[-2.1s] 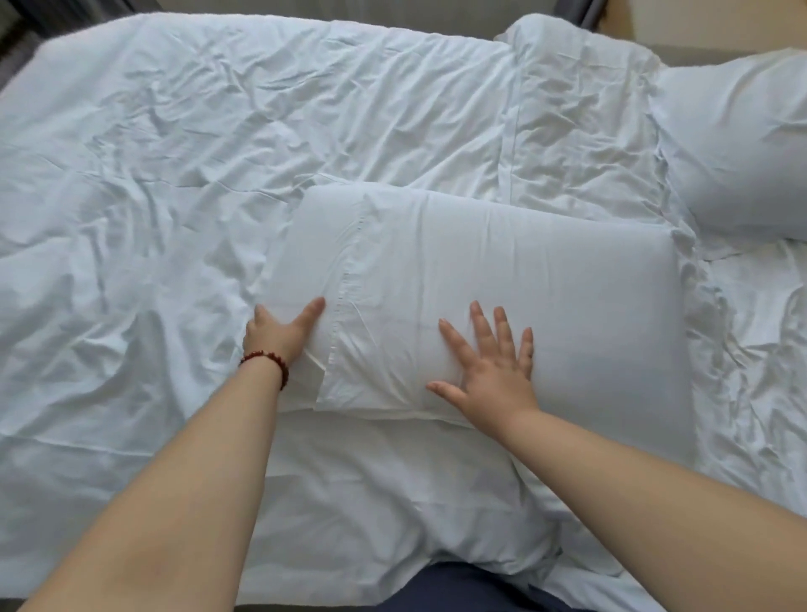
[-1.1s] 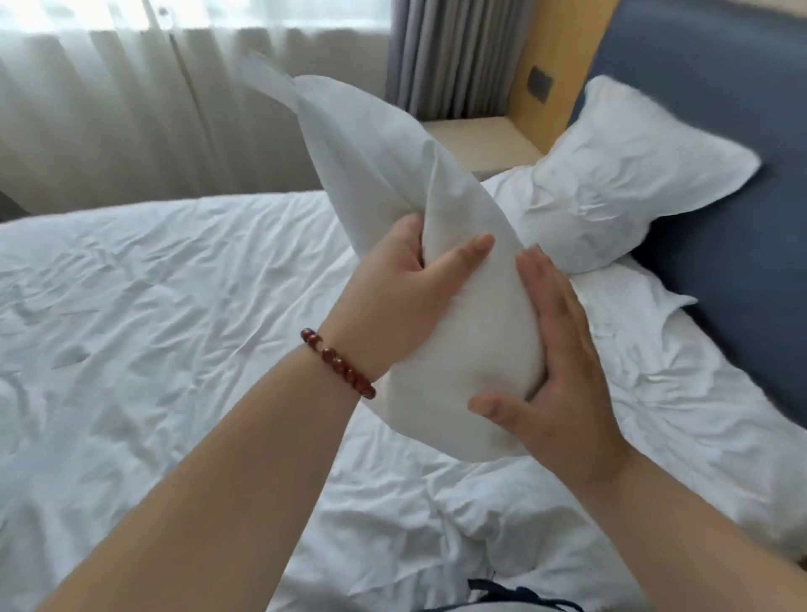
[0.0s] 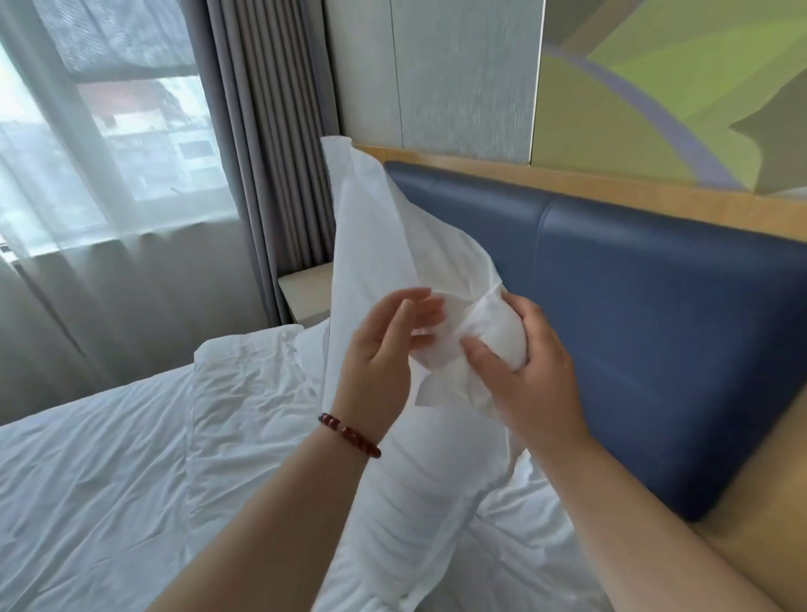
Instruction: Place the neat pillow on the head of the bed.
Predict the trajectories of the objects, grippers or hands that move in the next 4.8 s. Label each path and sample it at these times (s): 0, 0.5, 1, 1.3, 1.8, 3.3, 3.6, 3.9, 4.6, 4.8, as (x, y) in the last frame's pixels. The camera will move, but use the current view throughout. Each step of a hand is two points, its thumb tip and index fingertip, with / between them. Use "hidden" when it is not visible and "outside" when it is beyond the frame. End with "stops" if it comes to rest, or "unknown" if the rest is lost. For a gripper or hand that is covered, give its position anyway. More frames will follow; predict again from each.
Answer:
smooth white pillow with flanged case: (416, 379) (453, 375) (460, 405) (457, 408) (472, 411) (491, 437) (495, 438) (494, 436) (483, 434) (476, 433)
left hand: (408, 302)/(431, 294) (443, 370)/(421, 359) (488, 419)/(477, 402) (482, 438)/(470, 412) (425, 457)/(407, 431) (451, 525)/(438, 488) (412, 545)/(377, 524) (383, 568)/(384, 587) (350, 510)/(358, 519) (351, 493)/(355, 502)
right hand: (464, 339)/(494, 289) (545, 331)/(549, 297) (557, 380)/(562, 358) (572, 379)/(593, 366) (480, 471)/(504, 493) (492, 583)/(496, 589) (454, 611)/outside outside (374, 523)/(387, 507) (382, 490)/(395, 463)

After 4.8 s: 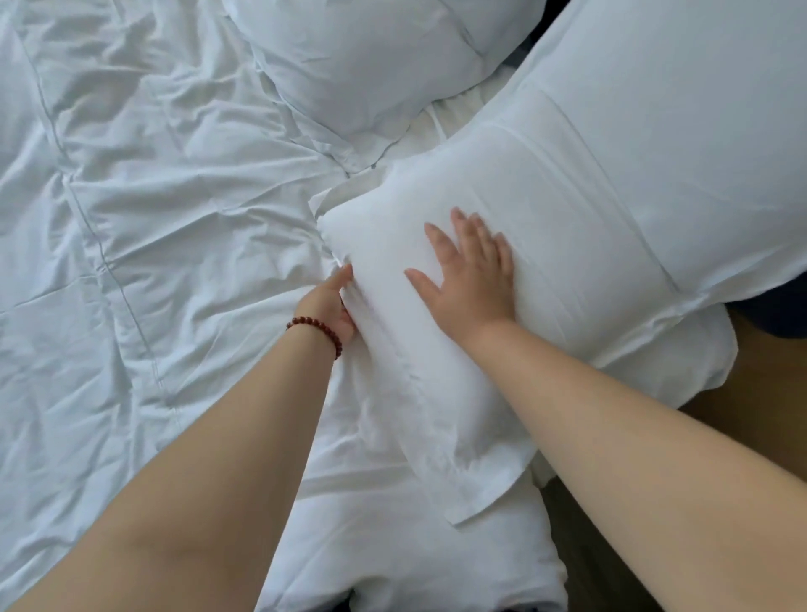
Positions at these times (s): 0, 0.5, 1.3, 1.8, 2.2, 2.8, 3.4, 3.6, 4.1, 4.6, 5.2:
smooth white pillow with flanged case: (593, 202) (579, 199) (575, 196) (579, 198) (580, 198) (597, 196) (595, 196) (586, 183) (593, 192) (595, 200) (607, 190)
left hand: (359, 263)/(362, 272) (343, 264)/(339, 258) (329, 228)/(354, 243) (318, 232)/(323, 232) (288, 236)/(275, 236) (410, 254)/(353, 279) (466, 218)/(408, 190) (562, 248)/(519, 198) (576, 239)/(530, 194) (651, 233)/(610, 184) (675, 209)/(628, 180)
right hand: (414, 271)/(433, 230) (423, 269)/(445, 228) (426, 270)/(446, 229) (423, 273)/(443, 232) (423, 275)/(441, 232) (520, 288)/(569, 257) (550, 276)/(608, 247) (695, 205)/(788, 155) outside outside outside

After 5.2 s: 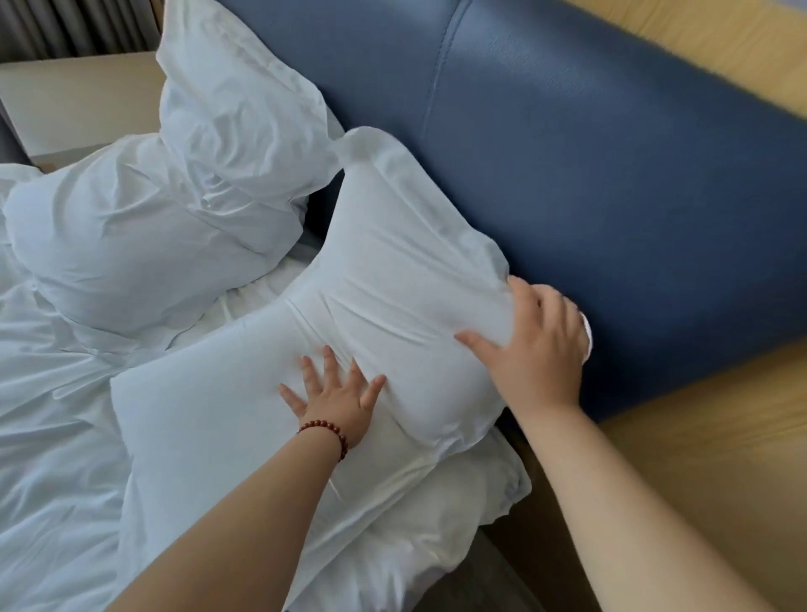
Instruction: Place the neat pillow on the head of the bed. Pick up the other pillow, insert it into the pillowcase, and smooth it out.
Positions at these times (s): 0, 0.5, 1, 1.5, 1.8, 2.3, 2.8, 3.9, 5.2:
left hand: (378, 377)/(356, 352) (405, 335)/(368, 311) (333, 423)/(313, 382) (291, 475)/(274, 424) (272, 548)/(269, 482) outside outside outside unknown
right hand: (459, 331)/(516, 291) (493, 326)/(544, 295) (450, 383)/(472, 332) (360, 453)/(363, 402) (337, 493)/(354, 444) outside outside outside unknown

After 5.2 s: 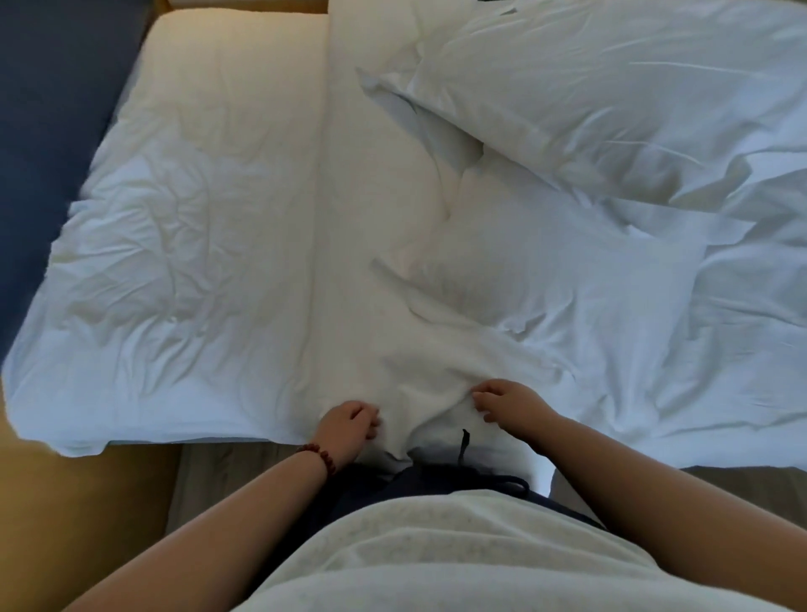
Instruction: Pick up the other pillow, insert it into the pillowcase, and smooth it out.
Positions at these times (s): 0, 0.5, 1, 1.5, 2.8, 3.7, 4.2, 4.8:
wrinkled white pillow with loose case: (605, 101) (605, 101) (641, 93) (632, 110) (344, 124) (281, 107) (216, 106) (229, 94)
left hand: (371, 408)/(379, 418) (455, 319)/(462, 328) (605, 189)/(595, 211) (681, 109)/(662, 149) (28, 95)/(73, 129) (335, 26)/outside outside outside
right hand: (476, 395)/(472, 399) (524, 342)/(518, 334) (733, 222)/(728, 207) outside outside outside outside outside

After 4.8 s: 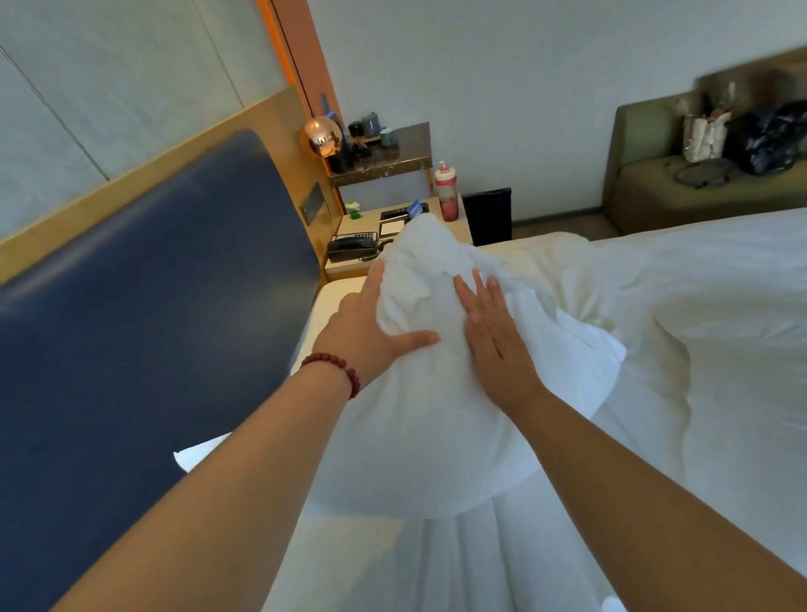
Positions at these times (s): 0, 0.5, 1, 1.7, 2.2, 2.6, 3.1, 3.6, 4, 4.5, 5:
wrinkled white pillow with loose case: (429, 391) (409, 372) (387, 397) (340, 406) (338, 394) (348, 350) (357, 376) (366, 315) (338, 291) (340, 301) (339, 305)
left hand: (441, 336)/(383, 258) (387, 289)/(340, 245) (328, 328)/(313, 326) (250, 382)/(237, 388) (253, 354)/(223, 359) (237, 317)/(215, 323) (283, 343)/(239, 353) (294, 262)/(263, 248) (277, 230)/(255, 215) (296, 248)/(266, 227) (319, 279)/(312, 254)
right hand: (471, 312)/(460, 276) (454, 369)/(465, 326) (436, 382)/(497, 371) (420, 398)/(442, 440) (430, 354)/(465, 393) (426, 333)/(467, 349) (385, 379)/(416, 357) (339, 317)/(362, 304) (311, 285)/(328, 281) (315, 297)/(332, 298) (354, 311)/(365, 296)

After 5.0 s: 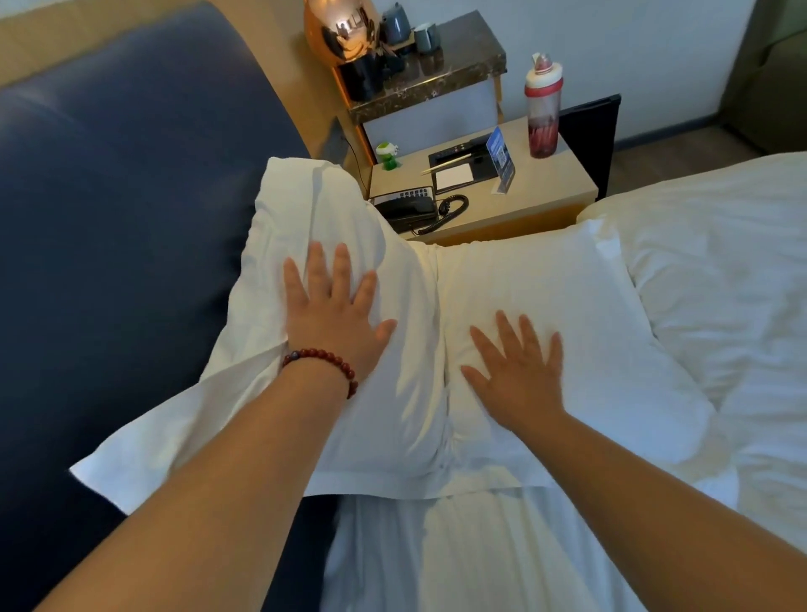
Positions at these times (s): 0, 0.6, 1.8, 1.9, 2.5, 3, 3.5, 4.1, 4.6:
left hand: (397, 313)/(373, 257) (445, 360)/(422, 309) (450, 463)/(453, 477) (463, 467)/(464, 486) (518, 459)/(540, 472) (613, 363)/(586, 319) (597, 368)/(577, 328) (576, 534)/(546, 473) (459, 577)/(436, 524)
right hand: (465, 362)/(475, 323) (596, 370)/(649, 344) (704, 437)/(712, 444) (697, 446)/(708, 450) (706, 433)/(739, 423) (684, 381)/(702, 367) (719, 408)/(735, 411) (754, 536)/(725, 544) (564, 545)/(554, 559)

